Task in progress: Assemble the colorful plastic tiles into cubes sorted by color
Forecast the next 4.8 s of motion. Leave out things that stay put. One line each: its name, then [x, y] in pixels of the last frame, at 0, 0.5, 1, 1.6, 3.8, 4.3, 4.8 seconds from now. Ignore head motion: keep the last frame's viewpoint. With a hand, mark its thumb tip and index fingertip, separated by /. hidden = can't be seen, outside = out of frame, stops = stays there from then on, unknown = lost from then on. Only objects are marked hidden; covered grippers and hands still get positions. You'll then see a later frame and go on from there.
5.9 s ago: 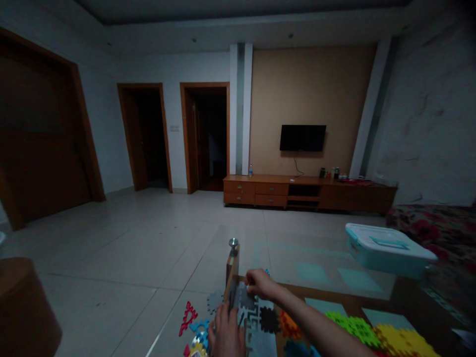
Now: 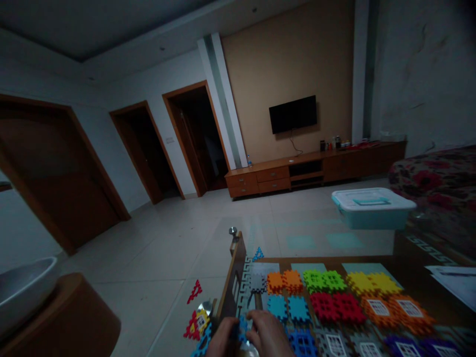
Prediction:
blue triangle tile: [258, 255] [258, 255] [258, 255] [258, 255] [246, 286] [238, 342] [234, 347]
blue triangle tile: [244, 326] [251, 314] [250, 316] [249, 320] [252, 309] stops
blue triangle tile: [202, 344] [202, 344] [202, 344] [202, 344] hidden [230, 350] [231, 356]
right hand: [255, 338]/[246, 323] [271, 300]/[262, 296] [273, 301]/[264, 296] [274, 302]/[264, 298] [251, 283]/[249, 285] [249, 348]/[238, 336] [242, 350]/[228, 338]

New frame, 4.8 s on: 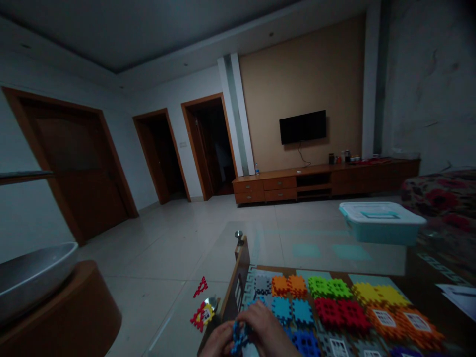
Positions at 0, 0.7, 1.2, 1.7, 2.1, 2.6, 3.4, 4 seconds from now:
blue triangle tile: [239, 335] [247, 327] [250, 331] [257, 305] [258, 304] [258, 304] [262, 305] [262, 302]
blue triangle tile: [237, 342] [244, 334] [246, 344] [251, 334] [249, 331] [243, 332] [257, 313] [259, 310]
left hand: [243, 328]/[243, 338] [243, 329]/[245, 334] [248, 354]/[245, 349] outside/[251, 340] [245, 355]/[247, 332] [244, 343]/[241, 334] [255, 326]/[262, 321] [259, 321]/[264, 312]
right hand: [247, 339]/[234, 326] [254, 339]/[249, 331] [261, 333]/[249, 332] [272, 312]/[263, 314] [272, 313]/[264, 315] [272, 314]/[264, 315] [275, 305]/[270, 312] [276, 306]/[271, 313]

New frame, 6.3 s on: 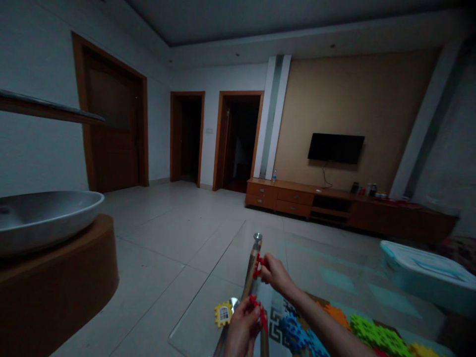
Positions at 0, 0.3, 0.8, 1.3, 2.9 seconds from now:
red triangle tile: [258, 266] [297, 316] [330, 349] [329, 351] hidden
red triangle tile: [258, 311] [284, 316] [323, 345] [322, 348] hidden
left hand: [262, 307]/[257, 297] [282, 318]/[280, 297] [322, 348]/[313, 324] outside/[316, 329] unknown
right hand: [261, 267]/[256, 268] [293, 304]/[285, 303] [314, 332]/[308, 329] [309, 336]/[307, 333] [330, 341]/[316, 333]

